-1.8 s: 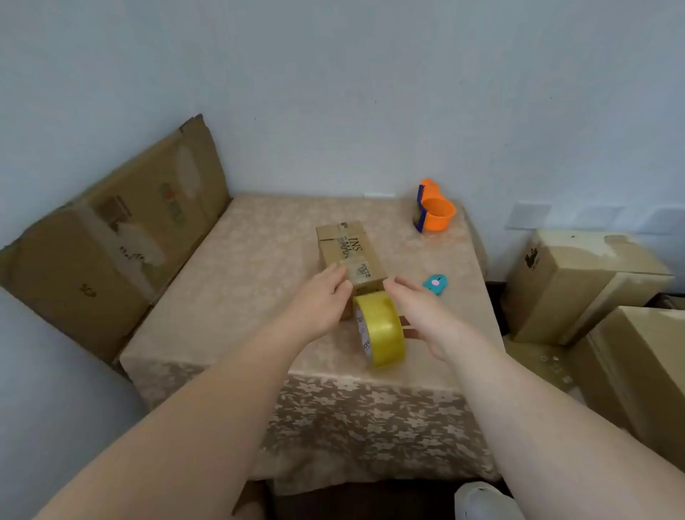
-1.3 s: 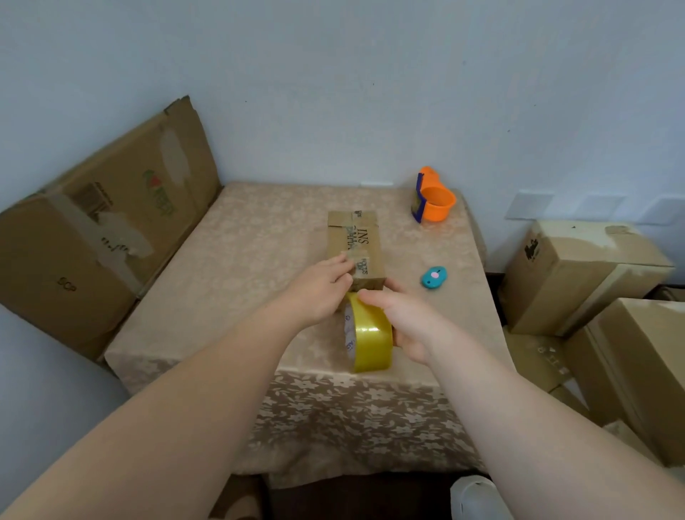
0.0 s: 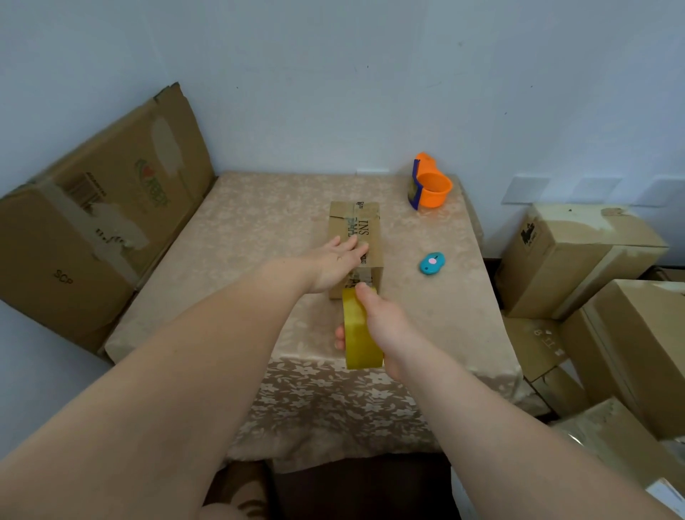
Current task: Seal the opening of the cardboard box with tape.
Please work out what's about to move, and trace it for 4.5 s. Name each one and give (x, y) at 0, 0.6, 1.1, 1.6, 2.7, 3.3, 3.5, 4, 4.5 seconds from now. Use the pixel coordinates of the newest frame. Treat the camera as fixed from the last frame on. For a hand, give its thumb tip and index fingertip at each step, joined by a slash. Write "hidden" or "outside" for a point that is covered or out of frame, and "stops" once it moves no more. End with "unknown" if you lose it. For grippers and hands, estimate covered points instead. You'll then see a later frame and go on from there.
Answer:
small printed cardboard box: (356, 244) (355, 244) (355, 236) (356, 233) (393, 244) (383, 243) stops
yellow packing tape roll: (363, 327) (360, 330) (361, 330) (361, 330) (355, 333) stops
small teal utility knife: (431, 263) (431, 263) (431, 263) (427, 257) (433, 232) (396, 252) (389, 253) (391, 251) (394, 258)
left hand: (369, 250)/(363, 240) (358, 248)/(368, 240) (393, 253)/(366, 239) (387, 288)/(368, 234) (393, 277)/(384, 231) (385, 295)/(368, 252) stops
right hand: (357, 285)/(344, 305) (350, 277)/(344, 302) (412, 277)/(410, 288) (426, 279)/(418, 265) (437, 232)/(424, 216) (394, 252)/(387, 229) (389, 252)/(382, 233) (387, 248)/(381, 232) (384, 260)/(381, 247)

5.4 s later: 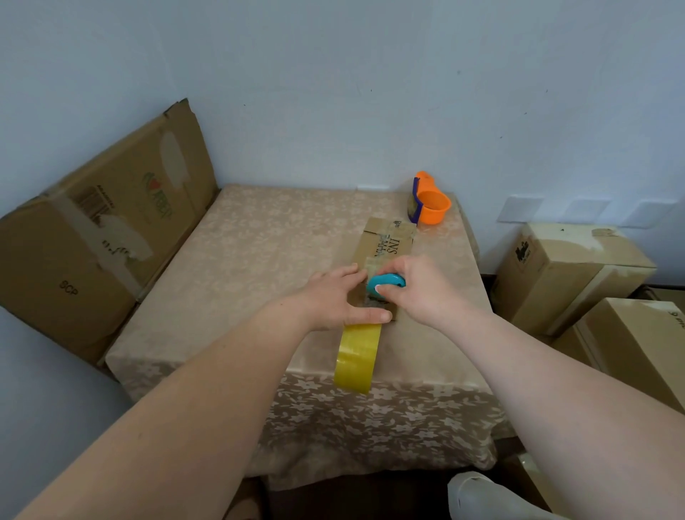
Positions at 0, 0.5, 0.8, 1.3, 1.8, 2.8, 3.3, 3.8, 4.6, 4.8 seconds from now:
small teal utility knife: (385, 284) (380, 285) (381, 285) (372, 290) (373, 290) (373, 294) (380, 291) (377, 295) (410, 306) (413, 307)
left hand: (390, 315)/(368, 268) (390, 312)/(372, 266) (377, 314)/(366, 269) (380, 321)/(367, 270) (380, 320)/(365, 269) (380, 322)/(366, 270) (379, 322)/(363, 271) (382, 323)/(364, 272) (381, 324)/(362, 271) (380, 329)/(361, 270)
right hand: (375, 286)/(373, 276) (368, 288)/(367, 280) (370, 289)/(369, 280) (366, 295)/(363, 284) (363, 296)/(362, 284) (366, 294)/(362, 282) (372, 291)/(368, 279) (370, 294)/(367, 280) (414, 305)/(408, 296) (422, 305)/(415, 301)

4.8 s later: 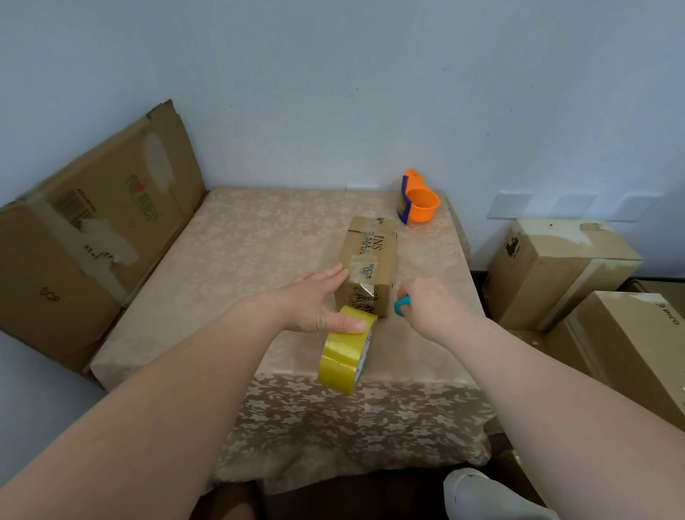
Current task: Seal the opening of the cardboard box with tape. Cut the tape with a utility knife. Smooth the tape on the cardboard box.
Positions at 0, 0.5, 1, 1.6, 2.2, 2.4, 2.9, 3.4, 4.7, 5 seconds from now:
small printed cardboard box: (368, 265) (369, 263) (369, 264) (369, 264) (360, 286) (349, 307) stops
yellow packing tape roll: (347, 350) (348, 348) (338, 350) (230, 312) (242, 320) stops
small teal utility knife: (401, 306) (408, 342) (408, 342) (408, 342) (408, 342) (408, 342) hidden hidden hidden hidden
left hand: (367, 328)/(349, 270) (373, 322)/(362, 269) (351, 321)/(347, 305) (260, 310)/(277, 294) (346, 275)/(343, 257) (355, 303)/(358, 281) (362, 314)/(363, 292) (372, 332)/(362, 295) (375, 338)/(349, 307) (369, 354)/(345, 316)
right hand: (411, 302)/(404, 299) (379, 325)/(374, 315) (371, 321)/(368, 318) (401, 280)/(392, 253) (392, 276)/(382, 267) (376, 297)/(373, 285) (363, 310)/(365, 285) (364, 312)/(360, 287) stops

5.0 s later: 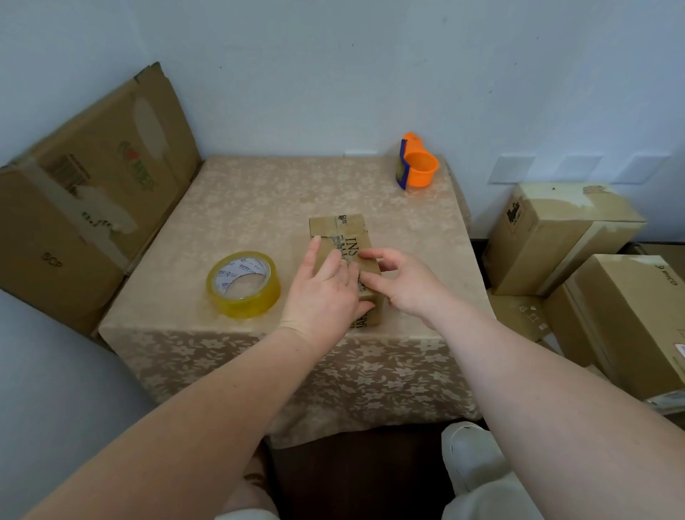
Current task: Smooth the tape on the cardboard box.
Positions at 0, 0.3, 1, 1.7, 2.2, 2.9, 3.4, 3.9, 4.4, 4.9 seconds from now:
small printed cardboard box: (345, 268) (346, 269) (346, 270) (342, 269) (342, 269) (338, 267) (338, 267) (341, 268) (342, 253) (341, 207)
left hand: (366, 312)/(342, 277) (378, 319)/(354, 257) (355, 319)/(348, 268) (351, 310)/(348, 262) (343, 319)/(351, 256) (341, 309)/(333, 248) (333, 304)/(326, 247) (333, 304)/(327, 245) (351, 284)/(329, 235) (337, 226)/(329, 194)
right hand: (359, 271)/(356, 250) (360, 271)/(357, 248) (362, 271)/(358, 248) (357, 271)/(355, 248) (347, 304)/(355, 251) (349, 305)/(351, 265) (350, 316)/(355, 272) (371, 306)/(359, 277) (361, 278)/(358, 249) (369, 227)/(351, 202)

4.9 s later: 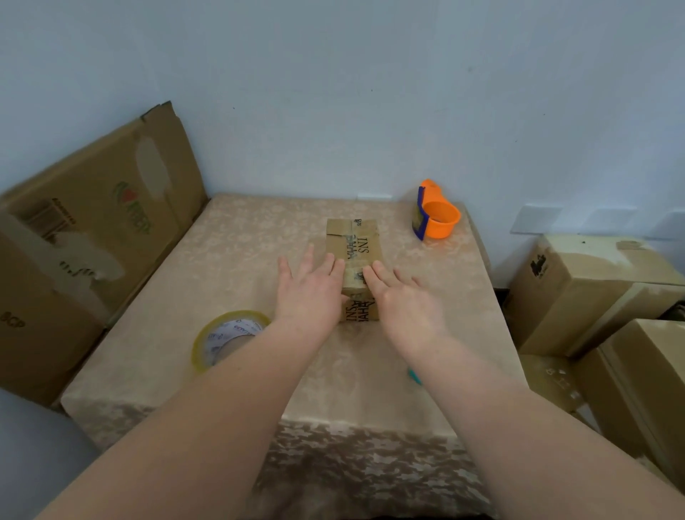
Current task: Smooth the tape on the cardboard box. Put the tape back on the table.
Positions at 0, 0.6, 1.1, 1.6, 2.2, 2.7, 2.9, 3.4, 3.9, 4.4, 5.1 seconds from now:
small printed cardboard box: (354, 267) (350, 246) (351, 252) stops
yellow packing tape roll: (232, 343) (232, 343) (243, 352) (364, 354) (376, 342) (389, 352) (378, 341) (377, 335) (360, 352) (367, 376) (371, 380)
left hand: (348, 286)/(341, 248) (319, 278)/(311, 233) (268, 377)/(266, 350) (362, 351)/(372, 342) (377, 394)/(383, 370) (387, 387)/(375, 349) (363, 352)/(346, 299) (350, 346)/(352, 340) (342, 342)/(340, 349) (350, 349)/(345, 351) (358, 343)/(354, 344)
right hand: (385, 290)/(366, 259) (375, 285)/(368, 239) (372, 369)/(360, 338) (369, 352)/(379, 311) (392, 329)/(369, 343) (391, 343)/(376, 337) (370, 360)/(362, 340) (360, 368)/(355, 362) (356, 366)/(348, 351) (362, 365)/(355, 362) (378, 345)/(379, 342)

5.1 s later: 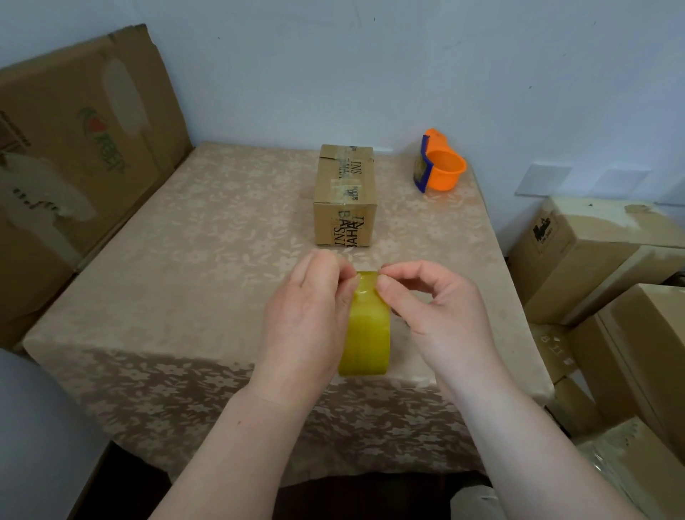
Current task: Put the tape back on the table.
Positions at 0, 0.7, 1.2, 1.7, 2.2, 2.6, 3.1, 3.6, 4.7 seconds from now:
left hand: (351, 274)/(347, 276) (351, 277)/(356, 282) (351, 268)/(355, 274) (337, 269)/(348, 270) (354, 279)/(363, 267) (356, 277)/(366, 277) (357, 270)/(365, 272) (355, 271)/(359, 274) (353, 265)/(346, 260)
right hand: (374, 280)/(375, 276) (375, 280)/(379, 283) (377, 265)/(378, 273) (387, 271)/(385, 267) (377, 280)/(373, 263) (377, 276)/(373, 273) (369, 275)/(364, 257) (367, 273)/(364, 275) (374, 267)/(375, 279)

